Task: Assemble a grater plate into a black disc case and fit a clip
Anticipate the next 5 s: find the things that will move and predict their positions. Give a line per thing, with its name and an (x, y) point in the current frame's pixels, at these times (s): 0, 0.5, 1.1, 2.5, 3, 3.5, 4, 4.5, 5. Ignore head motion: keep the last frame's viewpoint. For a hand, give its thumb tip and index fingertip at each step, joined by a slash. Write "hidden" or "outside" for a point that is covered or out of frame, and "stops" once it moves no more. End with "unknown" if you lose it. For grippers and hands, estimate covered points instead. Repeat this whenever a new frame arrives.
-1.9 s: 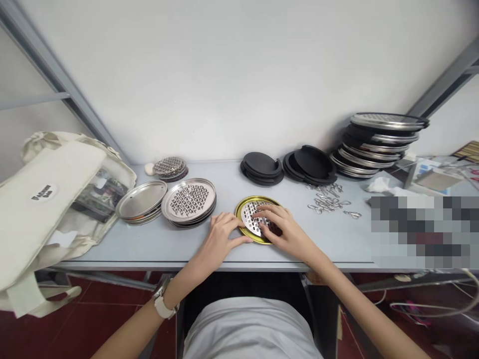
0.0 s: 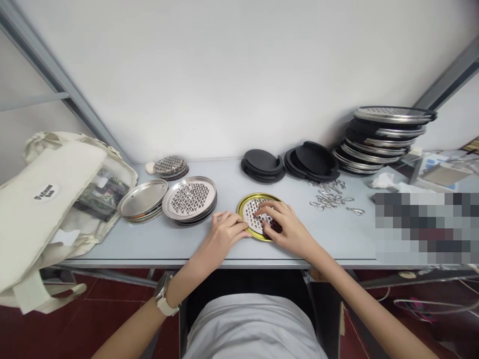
right hand: (266, 223)/(256, 217) (265, 222)/(256, 217) (267, 215)/(272, 188) (257, 231)/(263, 196) (266, 220)/(259, 207) (266, 221)/(258, 208) (266, 221)/(258, 208) (278, 211)/(271, 201) (281, 203)/(277, 207)

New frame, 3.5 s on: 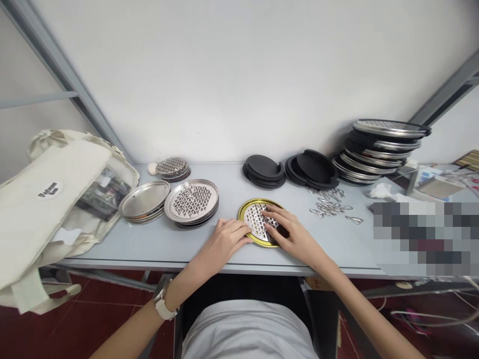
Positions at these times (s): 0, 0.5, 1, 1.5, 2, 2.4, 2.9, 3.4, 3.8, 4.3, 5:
right hand: (268, 226)/(260, 213) (268, 226)/(260, 213) (280, 217)/(274, 206) (283, 209)/(279, 213) (282, 209)/(280, 216) (283, 210)/(279, 216) (286, 210)/(281, 210) (270, 220)/(263, 207) (269, 221)/(263, 210) (270, 221)/(263, 210) (267, 226)/(257, 212)

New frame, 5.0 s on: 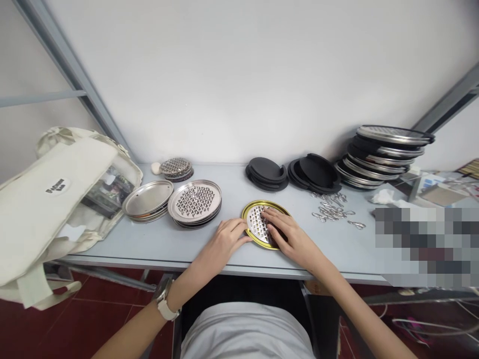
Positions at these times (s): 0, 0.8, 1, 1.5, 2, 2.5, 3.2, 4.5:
gold-rimmed grater plate: (267, 224) (266, 226) (266, 225) (269, 225) (273, 226) (282, 229) hidden hidden
silver perforated grater plate: (195, 200) (195, 200) (195, 200) (195, 200) (195, 194) (281, 211) (269, 221) (270, 223)
left hand: (252, 240)/(254, 229) (251, 240)/(254, 232) (252, 241)/(254, 232) (224, 223)/(228, 212) (205, 209)/(205, 210) (252, 210)/(252, 217) (249, 225)/(247, 217) (251, 229)/(251, 215)
right hand: (270, 228)/(260, 214) (268, 231)/(260, 215) (268, 232)/(260, 215) (289, 215)/(285, 211) (295, 211)/(293, 207) (309, 211)/(294, 201) (288, 209)/(280, 205) (290, 212)/(284, 206)

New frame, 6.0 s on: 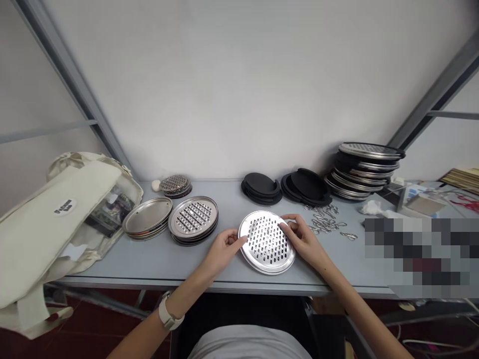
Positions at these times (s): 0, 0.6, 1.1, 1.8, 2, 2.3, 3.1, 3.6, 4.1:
silver perforated grater plate: (267, 241) (269, 242) (282, 231) (299, 205) (290, 213) (284, 226) (274, 238) (268, 241) (268, 242)
black disc case: (261, 183) (261, 183) (262, 184) (265, 197) (267, 239) (267, 251) stops
left hand: (248, 237)/(247, 239) (252, 234)/(251, 239) (259, 195)/(262, 194) (251, 203)/(255, 212) (238, 233)/(245, 249) (239, 247)/(256, 249) (260, 274)/(241, 227) (261, 273)/(241, 225) (262, 277)/(245, 231)
right hand: (283, 224)/(280, 221) (264, 205)/(276, 221) (281, 198)/(296, 213) (313, 183)/(308, 201) (304, 187)/(308, 207) (290, 197)/(295, 216) (281, 224)/(286, 226) (277, 231)/(288, 236) (279, 227)/(281, 232)

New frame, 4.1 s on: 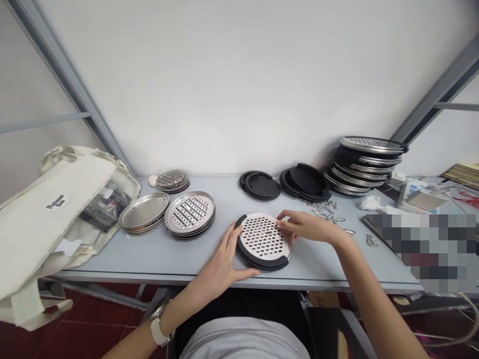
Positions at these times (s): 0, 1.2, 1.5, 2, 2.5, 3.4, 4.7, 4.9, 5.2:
black disc case: (262, 243) (250, 232) (251, 232) (254, 232) (255, 232) (259, 233) stops
left hand: (257, 273)/(242, 227) (233, 231)/(228, 217) (233, 234)/(229, 220) (236, 239)/(233, 221) (235, 240)/(233, 222) (236, 244)/(236, 226) stops
right hand: (276, 223)/(278, 228) (266, 220)/(282, 231) (313, 208)/(307, 202) (349, 221)/(343, 220) (342, 220)/(344, 221) (344, 213)/(344, 214) unknown

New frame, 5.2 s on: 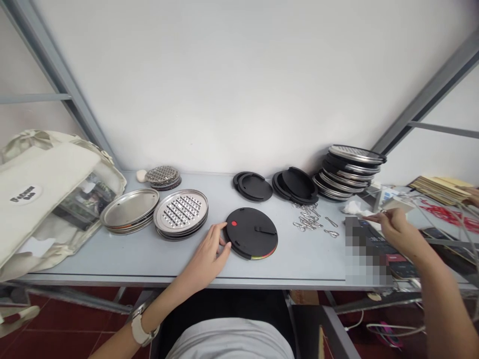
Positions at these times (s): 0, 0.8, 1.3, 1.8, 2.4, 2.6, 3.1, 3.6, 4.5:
small metal clip: hidden (273, 209) (273, 212) (271, 216) (274, 213) (277, 214) (279, 212) (285, 221) (268, 211)
left hand: (228, 243)/(229, 226) (229, 246)/(232, 227) (229, 249)/(240, 229) (229, 248)/(241, 231) (229, 249)/(241, 230) (229, 249)/(241, 231) (230, 248)/(241, 229) (230, 246)/(240, 228) (228, 247)/(237, 228)
right hand: (374, 216)/(383, 218) (276, 210)/(277, 212) (280, 214)/(273, 212) (278, 216)/(275, 215) (280, 214)/(276, 208) (281, 213)/(277, 213) (284, 211)/(279, 212) (285, 212)/(285, 220) (274, 209)/(268, 213)

